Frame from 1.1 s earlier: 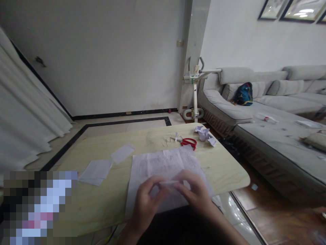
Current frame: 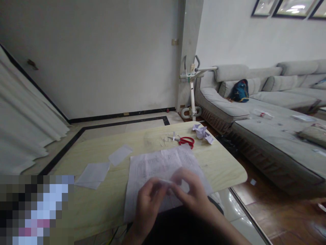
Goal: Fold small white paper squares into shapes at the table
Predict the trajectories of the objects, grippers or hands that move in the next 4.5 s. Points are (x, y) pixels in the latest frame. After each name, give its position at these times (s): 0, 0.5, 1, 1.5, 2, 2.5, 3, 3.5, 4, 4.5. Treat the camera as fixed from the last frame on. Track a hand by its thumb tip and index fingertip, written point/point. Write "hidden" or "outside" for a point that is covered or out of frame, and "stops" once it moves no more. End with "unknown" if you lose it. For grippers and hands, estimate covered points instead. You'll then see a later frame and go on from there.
small folded white paper: (166, 182) (166, 181) (166, 181) (168, 182) (172, 183) (173, 187) (171, 184) (168, 180) (172, 179) (166, 181)
left hand: (167, 184)/(169, 188) (164, 183)/(165, 187) (164, 180)/(166, 185) (165, 182)/(169, 183) (168, 185)/(169, 194) (171, 191)/(169, 205) (168, 187)/(166, 200) (164, 182)/(166, 187) (165, 187)/(171, 180) (164, 179)/(165, 182)
right hand: (171, 184)/(172, 189) (169, 184)/(171, 188) (170, 182)/(172, 187) (170, 183)/(176, 195) (171, 183)/(179, 193) (175, 180)/(181, 189) (172, 180)/(174, 185) (173, 176)/(172, 179) (172, 175)/(175, 185) (169, 186)/(170, 193)

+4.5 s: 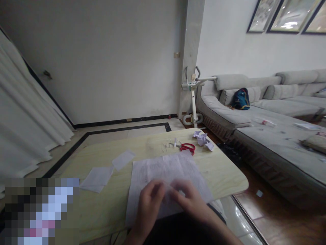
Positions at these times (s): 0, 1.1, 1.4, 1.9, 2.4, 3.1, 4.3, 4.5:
small folded white paper: (168, 186) (170, 190) (170, 190) (170, 190) (175, 188) (171, 189) (170, 186) (169, 185)
left hand: (165, 183)/(166, 186) (165, 191)/(167, 203) (164, 192)/(165, 193) (164, 190)/(163, 203) (169, 194)/(168, 202) (166, 191)/(163, 206) (168, 184)/(165, 197) (166, 183)/(164, 195)
right hand: (170, 190)/(172, 198) (171, 190)/(178, 199) (170, 192)/(178, 199) (172, 191)/(177, 199) (172, 195)/(170, 191) (174, 184)/(179, 199) (172, 186)/(175, 197) (172, 186)/(172, 188)

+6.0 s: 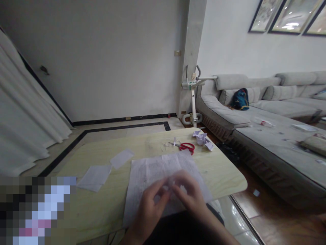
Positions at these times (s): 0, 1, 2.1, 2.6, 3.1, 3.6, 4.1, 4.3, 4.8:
left hand: (168, 190)/(171, 178) (165, 188)/(169, 181) (164, 181)/(167, 190) (168, 186)/(166, 177) (168, 187)/(172, 189) (165, 185)/(167, 192) (167, 183)/(169, 188) (169, 186)/(171, 193) (166, 187)/(165, 200)
right hand: (173, 185)/(171, 183) (175, 188)/(176, 190) (176, 180)/(177, 186) (172, 183)/(170, 185) (173, 183)/(172, 188) (174, 185)/(172, 189) (175, 185)/(173, 184) (172, 184)/(174, 189) (171, 186)/(174, 193)

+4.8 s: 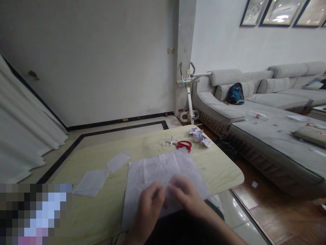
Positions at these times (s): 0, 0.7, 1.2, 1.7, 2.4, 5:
small folded white paper: (167, 186) (168, 193) (169, 189) (169, 189) (167, 193) (168, 165)
left hand: (164, 187)/(163, 200) (167, 192)/(166, 207) (169, 191)/(165, 203) (169, 188)/(166, 199) (167, 195)/(166, 202) (166, 169)/(164, 171)
right hand: (168, 186)/(172, 192) (170, 189)/(176, 200) (170, 186)/(177, 196) (171, 184)/(175, 198) (168, 190)/(174, 199) (169, 158)/(172, 171)

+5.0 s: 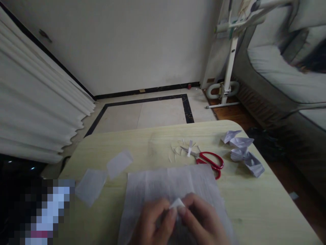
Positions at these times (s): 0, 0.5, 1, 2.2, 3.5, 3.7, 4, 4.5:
small folded white paper: (177, 205) (142, 200) (138, 201) outside (166, 223) (168, 228) (178, 226) (166, 217)
left hand: (171, 211)/(170, 206) (138, 201)/(139, 213) (137, 202)/(139, 210) outside (164, 229)/(165, 215) (161, 237)/(164, 216) (139, 215)/(144, 213) (163, 223)/(162, 208)
right hand: (179, 205)/(181, 218) (142, 199)/(146, 207) (138, 194)/(143, 204) outside (167, 226)/(169, 227) (168, 230)/(173, 232) (177, 222)/(179, 224) (166, 223)/(169, 224)

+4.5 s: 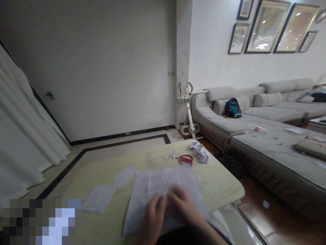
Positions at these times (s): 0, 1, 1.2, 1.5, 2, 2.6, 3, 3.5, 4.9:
right hand: (168, 193)/(169, 197) (168, 194)/(168, 197) (168, 195)/(168, 198) (168, 195)/(168, 198) (168, 195)/(169, 197) (168, 195)/(168, 197) (167, 194)/(168, 198) (168, 194)/(168, 197) (167, 200)/(169, 207)

